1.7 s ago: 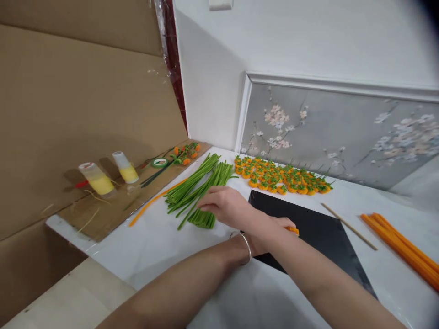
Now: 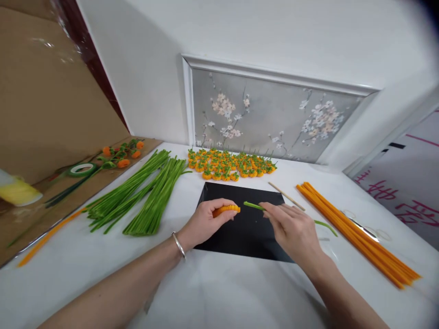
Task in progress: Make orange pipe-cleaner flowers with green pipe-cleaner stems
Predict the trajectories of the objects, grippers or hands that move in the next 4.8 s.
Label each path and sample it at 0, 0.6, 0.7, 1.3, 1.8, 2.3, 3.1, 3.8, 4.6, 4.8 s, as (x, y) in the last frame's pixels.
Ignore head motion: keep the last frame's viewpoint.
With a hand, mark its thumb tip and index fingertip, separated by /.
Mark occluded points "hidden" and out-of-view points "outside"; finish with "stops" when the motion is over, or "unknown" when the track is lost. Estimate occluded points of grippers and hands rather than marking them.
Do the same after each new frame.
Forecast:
orange pipe-cleaner coil: (227, 209) (228, 209) (228, 210) (230, 214) (233, 222) (234, 218) (237, 220) (237, 225) (244, 217) (247, 213)
green pipe cleaner: (288, 215) (276, 215) (276, 215) (265, 213) (261, 221) (257, 217) (257, 219) (260, 223) (265, 217) (267, 215)
left hand: (237, 212)/(239, 210) (236, 212)/(239, 208) (236, 213)/(240, 208) (240, 216)/(239, 226) (241, 226)/(244, 230) (238, 222)/(238, 216) (239, 224)/(243, 222) (242, 229)/(244, 232) (242, 236)/(243, 212) (236, 219)/(238, 213)
right hand: (269, 211)/(261, 205) (265, 214)/(260, 215) (265, 215)/(259, 215) (270, 214)/(262, 216) (261, 219)/(254, 223) (267, 219)/(251, 216) (266, 219)/(253, 217) (265, 222)/(254, 211) (270, 216)/(260, 217) (274, 214)/(265, 215)

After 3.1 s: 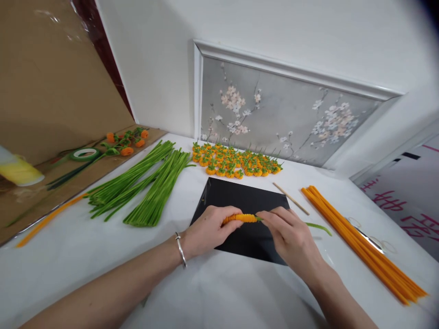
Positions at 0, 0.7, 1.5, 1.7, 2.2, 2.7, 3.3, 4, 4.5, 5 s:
orange pipe-cleaner coil: (239, 218) (240, 223) (247, 216) (251, 212) (252, 215) (249, 219) (245, 221) (242, 226) (243, 220) (245, 227)
green pipe cleaner: (261, 219) (263, 223) (269, 217) (272, 216) (272, 216) (271, 218) (265, 224) (253, 228) (257, 221) (257, 223)
left hand: (242, 222)/(246, 220) (244, 227)/(246, 231) (245, 235)/(246, 210) (239, 217)/(242, 211) (240, 218)/(245, 214) (244, 228)/(249, 220) (241, 229)/(244, 226) (245, 228)/(250, 227) (244, 224)/(250, 219) (246, 236)/(255, 224)
right hand: (271, 220)/(257, 216) (269, 222)/(259, 211) (275, 217)/(264, 217) (279, 215)/(269, 215) (278, 217)/(269, 215) (276, 219)/(267, 217) (267, 223)/(257, 217) (256, 230)/(248, 226) (265, 223)/(259, 226) (270, 220)/(260, 222)

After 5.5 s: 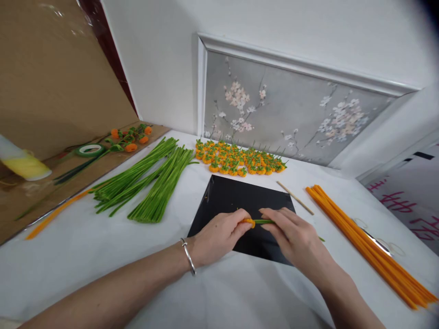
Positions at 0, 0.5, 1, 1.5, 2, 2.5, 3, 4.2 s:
orange pipe-cleaner coil: (248, 222) (250, 224) (248, 219) (234, 236) (228, 243) (228, 240) (232, 233) (224, 216)
green pipe cleaner: (259, 221) (256, 225) (255, 220) (218, 249) (245, 230) (250, 223) (255, 219) (240, 214)
left hand: (250, 223)/(251, 230) (251, 224)/(252, 233) (250, 218)/(248, 230) (252, 207)/(257, 227) (256, 224)/(249, 241) (253, 220)/(249, 238) (246, 206)/(259, 227) (234, 193)/(237, 205)
right hand: (268, 224)/(258, 214) (265, 224)/(254, 223) (267, 222)/(256, 222) (267, 223)/(255, 228) (275, 219)/(266, 221) (279, 216)/(272, 216) (282, 213)/(275, 214) (236, 260)/(224, 261)

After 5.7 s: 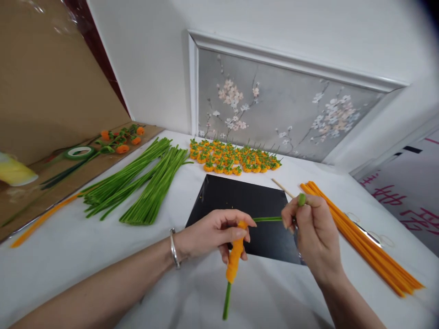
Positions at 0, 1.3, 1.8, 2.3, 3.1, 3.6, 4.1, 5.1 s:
orange pipe-cleaner coil: (236, 251) (231, 207) (231, 207) (231, 208) (239, 219) (246, 218) stops
green pipe cleaner: (259, 219) (244, 198) (243, 199) (243, 201) (250, 203) (249, 202) (249, 205) (247, 205)
left hand: (250, 234)/(256, 228) (240, 215)/(240, 191) (241, 215)/(239, 192) (240, 213)/(238, 194) (250, 226)/(248, 203) (240, 211)/(244, 200) (241, 212)/(244, 202) (246, 219)/(250, 213)
right hand: (302, 206)/(294, 209) (262, 234)/(260, 241) (264, 231)/(261, 240) (266, 235)/(265, 244) (256, 232)/(259, 234) (265, 228)/(257, 223) (267, 226)/(258, 223) (263, 226)/(257, 222)

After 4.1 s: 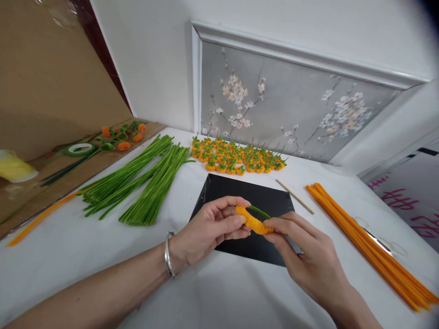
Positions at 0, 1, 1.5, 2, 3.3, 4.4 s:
left hand: (246, 217)/(249, 205) (250, 224)/(255, 217) (248, 226)/(254, 219) (249, 224)/(254, 219) (254, 236)/(263, 216) (249, 224)/(257, 203)
right hand: (273, 232)/(263, 228) (269, 232)/(262, 228) (273, 232)/(262, 229) (276, 232)/(260, 227) (266, 235)/(263, 225) (265, 243)/(260, 253)

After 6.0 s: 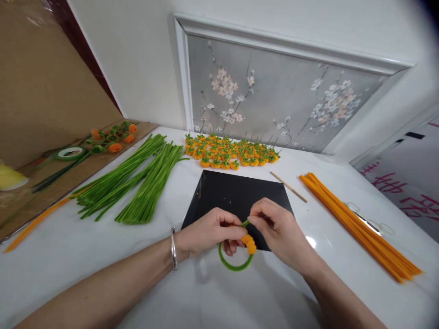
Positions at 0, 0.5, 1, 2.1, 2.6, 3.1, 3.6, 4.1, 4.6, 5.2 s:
orange pipe-cleaner coil: (248, 242) (242, 235) (243, 236) (233, 226) (233, 223) (233, 227) (232, 226) (237, 221) (237, 216) (241, 222)
green pipe cleaner: (235, 268) (235, 243) (237, 248) (252, 210) (250, 206) (243, 221) (243, 224) (246, 212) (246, 210) (273, 259)
left hand: (251, 234)/(246, 245) (247, 223)/(244, 235) (251, 225)/(253, 230) (249, 235)/(251, 229) (246, 235)/(245, 219) (252, 233)/(241, 241) (253, 234)/(249, 251) (241, 208)/(239, 214) (239, 204)/(242, 210) (245, 214)/(241, 213)
right hand: (254, 215)/(255, 224) (256, 215)/(246, 209) (253, 215)/(246, 217) (274, 198)/(274, 199) (269, 203)/(259, 196) (258, 216)/(243, 217) (258, 221)/(245, 225) (259, 217)/(248, 218) (251, 215)/(242, 211) (250, 217)/(247, 216)

